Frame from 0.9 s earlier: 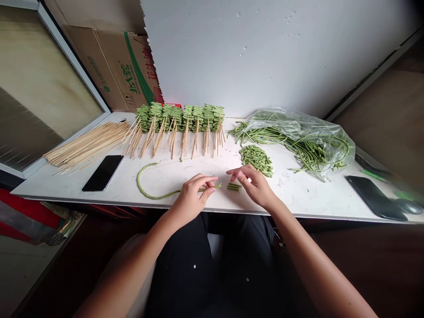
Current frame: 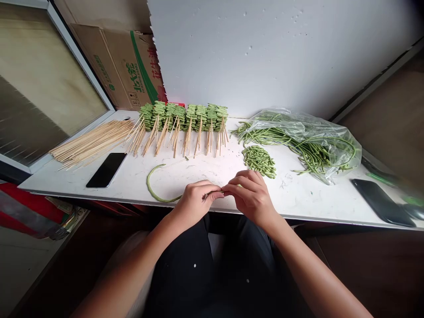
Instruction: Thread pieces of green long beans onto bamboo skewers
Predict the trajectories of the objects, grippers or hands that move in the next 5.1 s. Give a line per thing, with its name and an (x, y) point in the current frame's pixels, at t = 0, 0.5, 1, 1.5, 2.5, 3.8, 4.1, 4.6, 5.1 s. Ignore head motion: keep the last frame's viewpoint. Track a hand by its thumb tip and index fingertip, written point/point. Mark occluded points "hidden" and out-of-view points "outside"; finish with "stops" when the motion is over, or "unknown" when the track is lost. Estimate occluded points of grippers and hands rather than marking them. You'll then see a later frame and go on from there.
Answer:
green long bean: (158, 199) (159, 199) (156, 197) (159, 196) (163, 200) (174, 202) stops
short green bean piece: hidden hidden hidden hidden hidden (230, 196) (235, 176) (236, 182) hidden
left hand: (223, 193)/(225, 194) (223, 190)/(225, 197) (227, 196)/(224, 206) (225, 192)/(224, 202) (219, 191)/(219, 170) (228, 197)/(231, 202) (221, 187)/(226, 185) (213, 184)/(223, 179) (221, 190)/(222, 176)
right hand: (230, 187)/(221, 189) (226, 188)/(223, 191) (232, 188)/(222, 190) (237, 181)/(231, 187) (233, 185)/(229, 176) (229, 192)/(228, 198) (236, 177)/(233, 177) (237, 173)/(235, 179) (226, 192)/(223, 185)

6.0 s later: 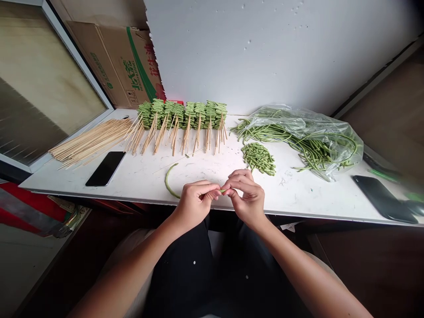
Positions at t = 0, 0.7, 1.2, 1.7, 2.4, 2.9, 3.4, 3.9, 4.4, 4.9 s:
green long bean: (174, 193) (178, 196) (176, 196) (175, 191) (180, 189) (181, 187) (185, 187) (184, 178) (185, 181) (197, 186)
left hand: (219, 189)/(223, 196) (222, 189)/(222, 201) (219, 186)/(218, 197) (213, 180)/(216, 183) (220, 188)/(221, 174) (222, 189)/(224, 190) (220, 191)/(223, 197) (216, 183)/(218, 188) (215, 184)/(223, 178) (216, 184)/(217, 174)
right hand: (225, 186)/(221, 192) (225, 187)/(222, 195) (228, 183)/(226, 188) (236, 172)/(235, 174) (224, 190)/(218, 184) (227, 187)/(219, 185) (227, 186)/(224, 193) (238, 171)/(236, 172) (238, 173)/(236, 174) (238, 173)/(232, 168)

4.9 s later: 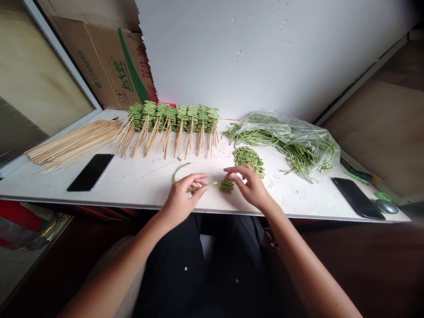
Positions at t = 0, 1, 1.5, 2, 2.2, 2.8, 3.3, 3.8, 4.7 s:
green long bean: (189, 189) (183, 180) (187, 182) (192, 185) (198, 185) (200, 186) (197, 183) (203, 188) (212, 198)
left hand: (208, 188)/(208, 177) (213, 193)/(215, 199) (215, 196)/(218, 198) (216, 198)/(219, 202) (217, 200)/(219, 207) (213, 195)/(217, 194) (216, 196)/(215, 202) (208, 192)/(212, 192) (207, 196)/(210, 203)
right hand: (229, 177)/(223, 171) (217, 189)/(214, 188) (220, 190)/(216, 192) (221, 193)/(216, 198) (219, 195)/(216, 201) (221, 193)/(213, 194) (224, 192)/(216, 198) (219, 191)/(212, 191) (216, 194)/(212, 199)

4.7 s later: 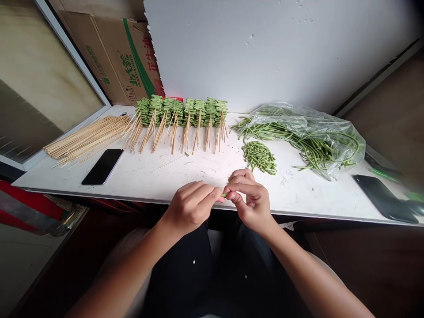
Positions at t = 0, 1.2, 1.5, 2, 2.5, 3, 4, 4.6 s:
green long bean: (223, 194) (210, 217) (209, 222) (205, 216) (204, 214) (205, 228) (181, 245) (203, 221)
short green bean piece: hidden (244, 163) (241, 173) stops
left hand: (217, 192)/(220, 199) (221, 182)/(225, 187) (223, 184)/(227, 189) (220, 184)/(223, 176) (227, 193)/(223, 187) (228, 197)/(228, 203) (215, 197)/(223, 208) (218, 182)/(222, 184)
right hand: (226, 191)/(222, 196) (242, 166)/(242, 164) (241, 166)/(240, 171) (250, 165)/(237, 166) (230, 188)/(226, 184) (228, 189)/(226, 197) (229, 190)/(225, 195) (244, 165)/(246, 165)

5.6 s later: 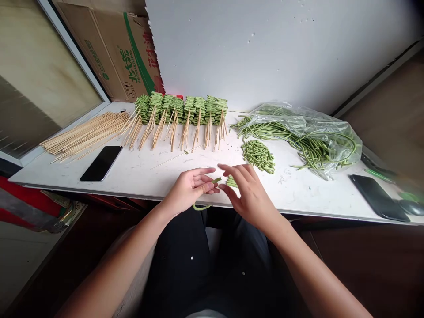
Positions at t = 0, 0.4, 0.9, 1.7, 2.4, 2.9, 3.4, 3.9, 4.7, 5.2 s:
green long bean: (195, 208) (200, 205) (201, 220) (196, 222) (192, 210) (194, 213) (202, 206) (211, 207) (210, 208) (221, 197)
left hand: (219, 183)/(217, 171) (222, 187)/(219, 182) (225, 192)/(223, 197) (222, 193)/(220, 205) (210, 179)/(201, 183) (217, 176)/(204, 187) (213, 202)/(214, 166) (221, 197)/(223, 173) (225, 189)/(227, 196) (220, 193)/(219, 205)
right hand: (223, 185)/(216, 170) (228, 183)/(222, 178) (231, 186)/(222, 192) (221, 196)/(218, 201) (243, 167)/(244, 168) (247, 163)/(245, 160) (227, 180)/(226, 167) (221, 186)/(221, 184) (224, 189)/(226, 190) (221, 192)/(223, 196)

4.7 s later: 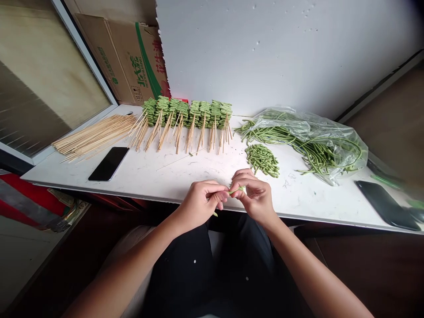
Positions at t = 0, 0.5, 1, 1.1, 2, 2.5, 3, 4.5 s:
green long bean: (216, 210) (227, 200) (225, 194) (224, 193) (219, 191) (211, 178) (213, 179) (225, 194)
short green bean piece: hidden hidden hidden hidden (232, 196) (250, 171) (251, 175) hidden
left hand: (231, 191)/(232, 199) (225, 196)/(224, 208) (225, 201)/(226, 211) (222, 194)/(227, 201) (226, 190)/(231, 196) (219, 179)/(219, 179) (214, 177)/(219, 174) (225, 188)/(223, 198)
right hand: (230, 192)/(231, 193) (227, 195)/(228, 199) (227, 200)/(229, 205) (227, 197)/(227, 197) (229, 194)/(230, 197) (245, 170)/(246, 170) (253, 163)/(245, 166) (227, 193)/(227, 196)

